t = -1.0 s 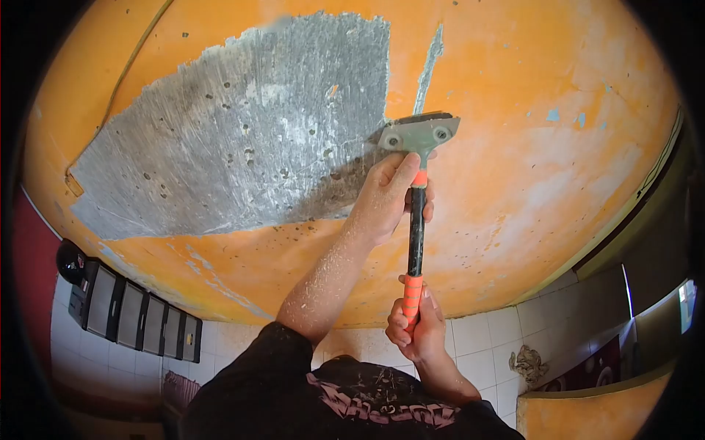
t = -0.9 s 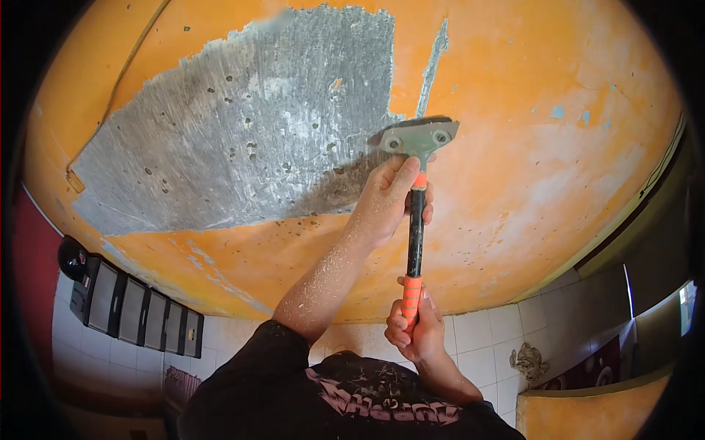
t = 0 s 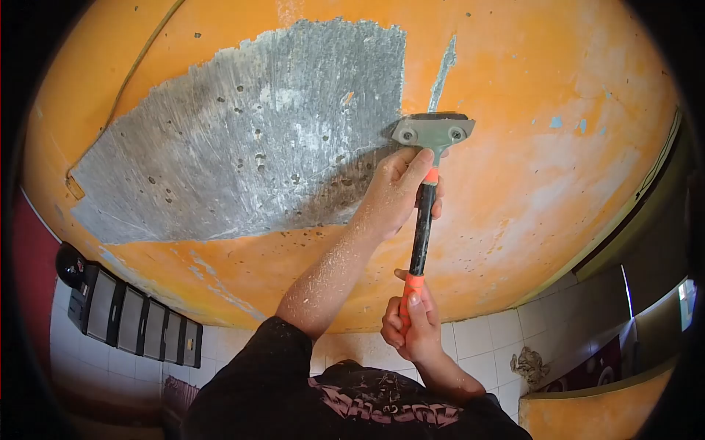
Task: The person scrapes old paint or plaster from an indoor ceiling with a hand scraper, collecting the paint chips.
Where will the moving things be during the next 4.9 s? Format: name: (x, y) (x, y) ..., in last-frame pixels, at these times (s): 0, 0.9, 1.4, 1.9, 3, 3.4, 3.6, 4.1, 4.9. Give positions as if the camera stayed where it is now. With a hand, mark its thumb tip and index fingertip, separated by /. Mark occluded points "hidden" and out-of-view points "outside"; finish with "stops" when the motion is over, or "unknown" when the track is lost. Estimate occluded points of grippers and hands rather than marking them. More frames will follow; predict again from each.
hand scraper with black and orange handle: (426, 196) (396, 216) (397, 216) (397, 198) (393, 196) (400, 196) (414, 133) (406, 155) (406, 160)
left hand: (426, 149)/(442, 159) (369, 175)/(404, 171) (369, 165)/(404, 168) (369, 146)/(406, 151) (364, 143)/(401, 147) (372, 140)/(411, 148) (377, 61)/(417, 75) (371, 92)/(412, 104) (373, 95)/(413, 107)
right hand: (420, 291)/(396, 272) (414, 305)/(428, 279) (411, 309)/(420, 279) (412, 295)/(427, 261) (411, 294)/(425, 256) (415, 295)/(430, 255) (430, 266)/(441, 221) (424, 276)/(440, 229) (424, 276)/(432, 230)

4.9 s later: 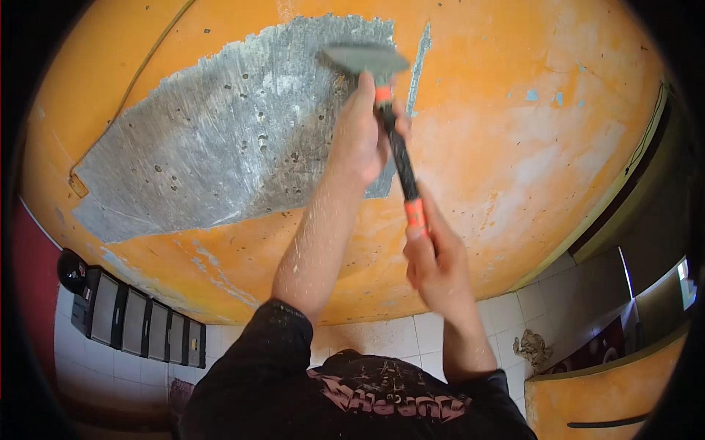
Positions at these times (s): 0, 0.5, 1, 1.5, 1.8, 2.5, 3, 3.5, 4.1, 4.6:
hand scraper with black and orange handle: (391, 126) (391, 134) (390, 149) (394, 131) (398, 121) (395, 139) (401, 105) (399, 109) (390, 195) (391, 181)
left hand: (361, 75)/(395, 84) (361, 84)/(393, 93) (363, 101)/(392, 111) (364, 79)/(395, 90) (370, 67)/(399, 82) (368, 79)/(396, 93) (368, 57)/(400, 71) (367, 56)/(400, 68) (367, 156)/(396, 160) (364, 139)/(396, 144)
right hand: (414, 226)/(419, 187) (411, 228)/(416, 191) (409, 238)/(414, 204) (411, 226)/(416, 195) (414, 216)/(418, 185) (413, 232)/(413, 196) (422, 204)/(423, 167) (420, 208)/(422, 174) (411, 276)/(414, 247) (418, 268)/(417, 239)

